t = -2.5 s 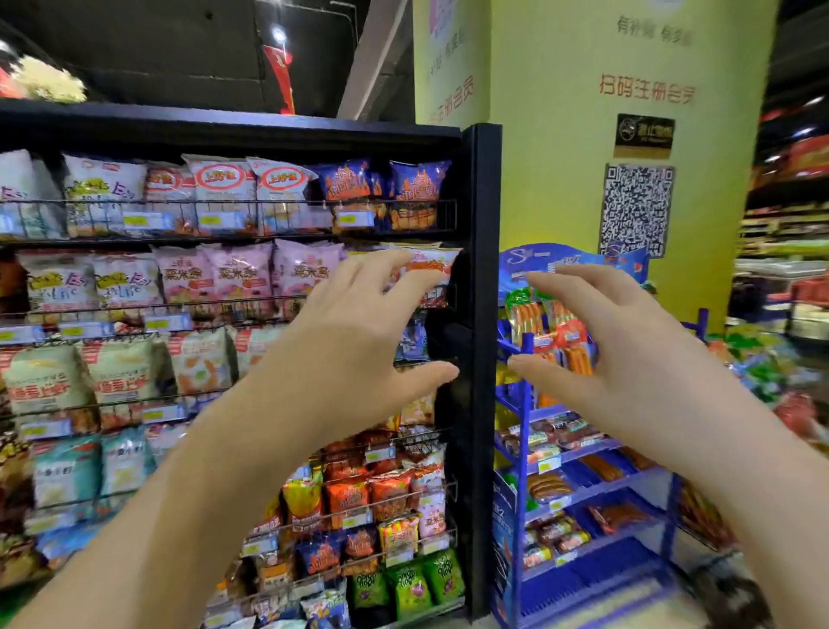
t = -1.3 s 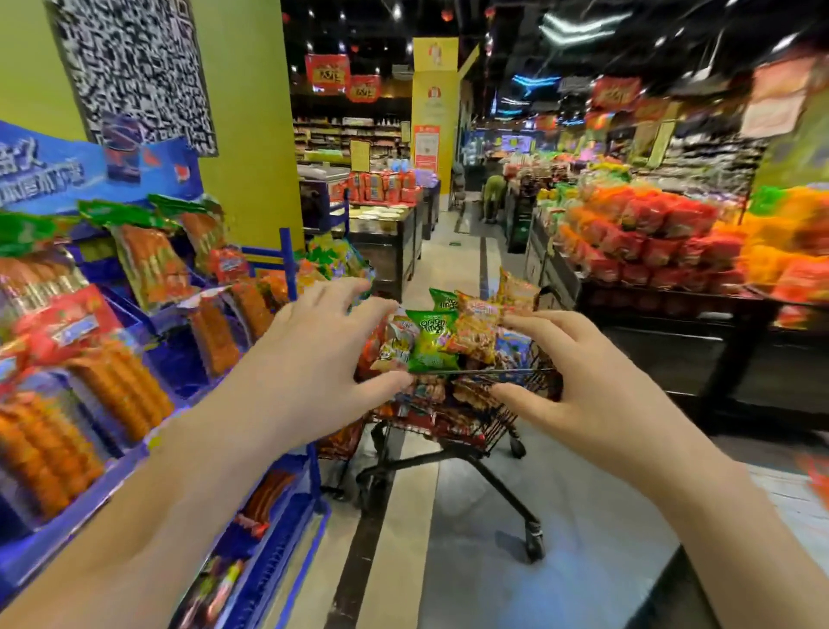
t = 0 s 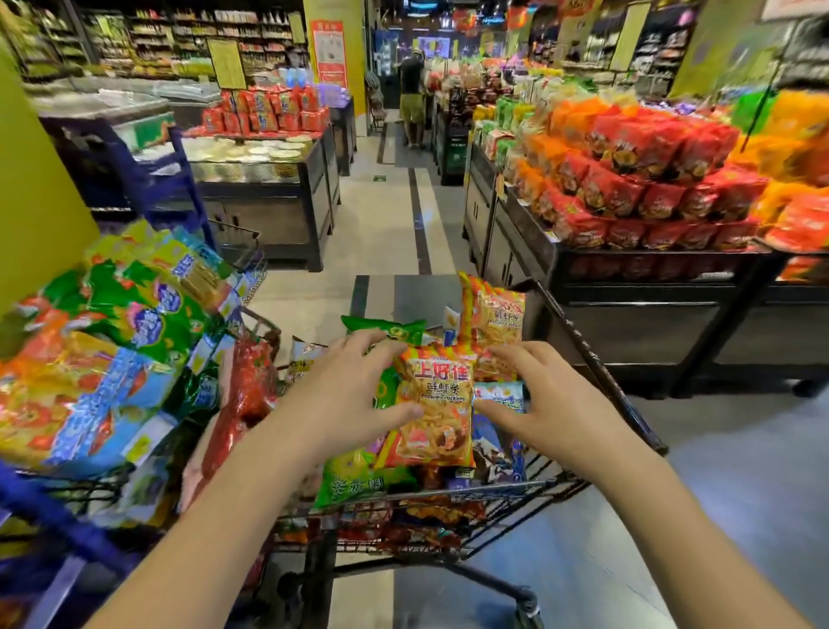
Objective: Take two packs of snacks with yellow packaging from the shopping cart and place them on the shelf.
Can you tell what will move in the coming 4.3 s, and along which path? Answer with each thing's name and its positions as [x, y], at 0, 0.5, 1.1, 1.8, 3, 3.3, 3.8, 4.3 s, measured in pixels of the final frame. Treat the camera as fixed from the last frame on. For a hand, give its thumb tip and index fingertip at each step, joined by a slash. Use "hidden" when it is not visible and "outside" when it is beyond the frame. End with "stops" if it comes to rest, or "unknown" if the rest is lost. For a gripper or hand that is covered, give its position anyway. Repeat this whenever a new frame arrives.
yellow prawn cracker bag: [433, 409] [433, 409] [433, 404] [423, 386] [386, 336] [366, 334] [314, 366] [232, 576]
yellow prawn cracker bag: [494, 324] [494, 324] [494, 324] [495, 322] [492, 313] [478, 315] [436, 334] [350, 416]
left hand: [425, 402]/[408, 337] [451, 362]/[430, 318] [449, 396]/[403, 364] [444, 374]/[405, 358] [404, 309]/[357, 308] [376, 307]/[337, 299] [324, 324]/[261, 334] [239, 527]/[156, 561]
right hand: [477, 398]/[489, 340] [485, 350]/[486, 313] [480, 351]/[484, 322] [504, 336]/[514, 314] [485, 304]/[493, 301] [478, 291]/[481, 293] [446, 306]/[445, 304] [372, 382]/[358, 356]

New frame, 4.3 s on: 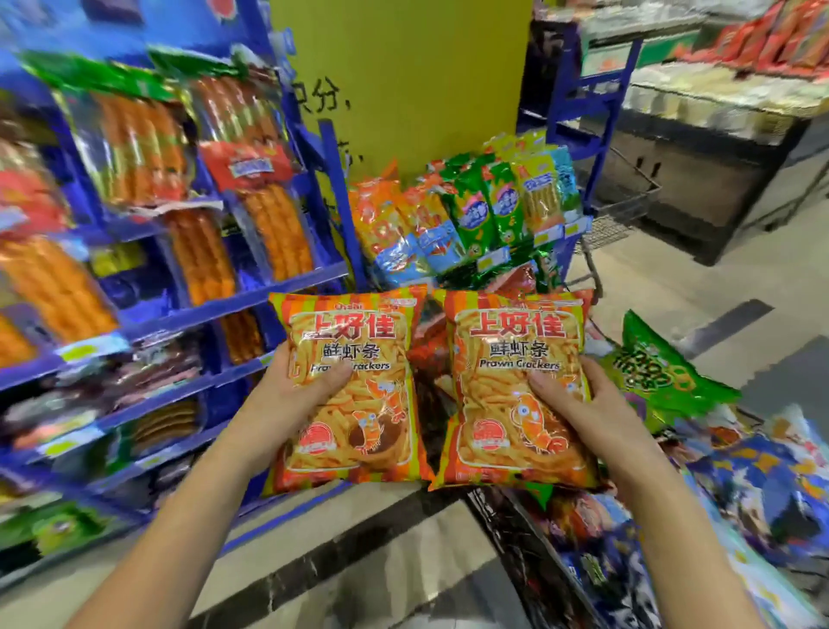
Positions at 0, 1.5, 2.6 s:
yellow prawn cracker bag: [350, 392] outside outside
yellow prawn cracker bag: [516, 389] outside outside
left hand: [353, 364]/[328, 341] outside outside
right hand: [537, 373]/[563, 345] outside outside

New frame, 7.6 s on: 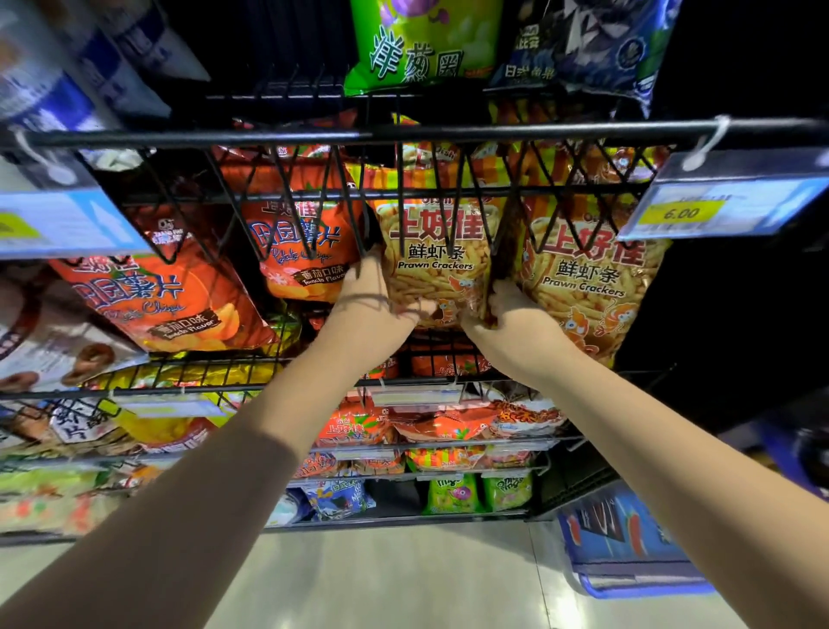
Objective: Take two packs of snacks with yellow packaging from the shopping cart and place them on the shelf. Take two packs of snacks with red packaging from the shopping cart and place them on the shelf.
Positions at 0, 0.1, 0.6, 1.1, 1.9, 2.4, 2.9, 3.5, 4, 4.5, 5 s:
left hand: [432, 300]/[378, 260] [430, 320]/[376, 257] [534, 431]/[519, 263] unknown
right hand: [460, 312]/[491, 290] [473, 325]/[495, 288] [664, 443]/[640, 312] unknown

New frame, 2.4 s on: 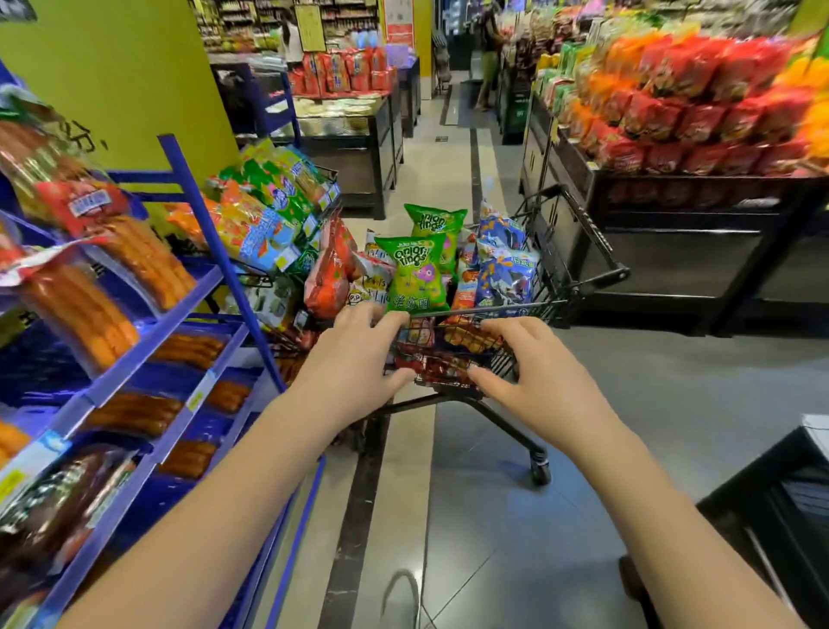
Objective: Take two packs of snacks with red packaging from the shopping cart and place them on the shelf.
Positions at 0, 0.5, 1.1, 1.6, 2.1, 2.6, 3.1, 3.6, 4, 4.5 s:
red tomato potato chip bag: [324, 288] [324, 288] [324, 288] [329, 311] [331, 315] [328, 307] [323, 309] [321, 303] [324, 274] [301, 261]
red tomato potato chip bag: [338, 244] [338, 244] [338, 244] [338, 244] [338, 244] [338, 244] [328, 244] [330, 231] [339, 191] [343, 179]
left hand: [416, 367]/[405, 306] [394, 284]/[388, 252] [365, 259]/[351, 237] [325, 299]/[297, 270] [334, 292]/[302, 275] [329, 277]/[307, 268] [322, 281]/[303, 272] [319, 279]/[302, 270] [313, 228]/[297, 226] [270, 199]/[264, 212]
right hand: [473, 368]/[483, 320] [426, 271]/[438, 246] [387, 236]/[388, 218] [337, 236]/[335, 221] [341, 232]/[336, 221] [347, 235]/[345, 221] [347, 244]/[326, 237] [342, 235]/[333, 228] [342, 192]/[340, 188] [342, 169]/[345, 165]

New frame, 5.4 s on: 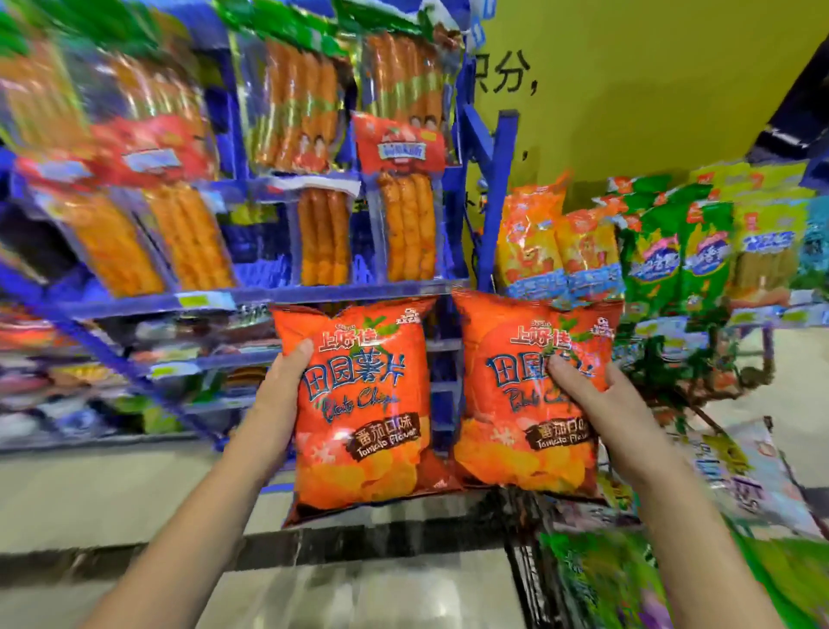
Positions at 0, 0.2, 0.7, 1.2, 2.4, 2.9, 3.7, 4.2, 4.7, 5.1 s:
red tomato potato chip bag: [363, 406] [241, 450] outside outside outside outside outside outside outside outside
red tomato potato chip bag: [534, 393] [420, 405] outside outside outside outside outside outside outside outside
left hand: [322, 339]/[337, 343] [150, 392]/[197, 377] outside outside outside outside outside outside outside outside
right hand: [554, 364]/[552, 348] [429, 374]/[443, 353] outside outside outside outside outside outside outside outside

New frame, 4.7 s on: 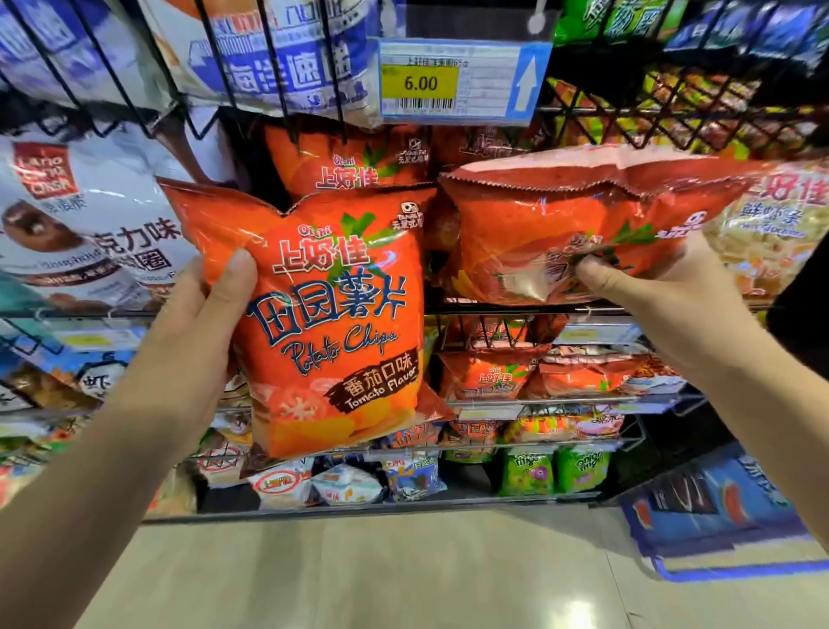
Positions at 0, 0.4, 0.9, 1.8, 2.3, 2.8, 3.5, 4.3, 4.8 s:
red tomato potato chip bag: [324, 315] [325, 318] [330, 310] [392, 275] [396, 192] [370, 223] [371, 216] [363, 228] [386, 224]
red tomato potato chip bag: [576, 227] [521, 213] [507, 216] [550, 194] [550, 194] [550, 194] [550, 194] [550, 194] [538, 219]
left hand: [245, 252]/[268, 239] [248, 248]/[260, 252] [262, 266]/[281, 255] [308, 229]/[320, 188] [358, 203]/[320, 142] [337, 269]/[302, 194] [344, 218]/[321, 183] [337, 255]/[303, 236] [421, 255]/[380, 220]
right hand: [580, 265]/[594, 218] [530, 211]/[544, 195] [521, 207]/[532, 207] [545, 250]/[527, 245] [438, 247]/[477, 150] [391, 279]/[433, 209] [396, 236]/[447, 201] [413, 272]/[440, 267] [576, 176]/[604, 180]

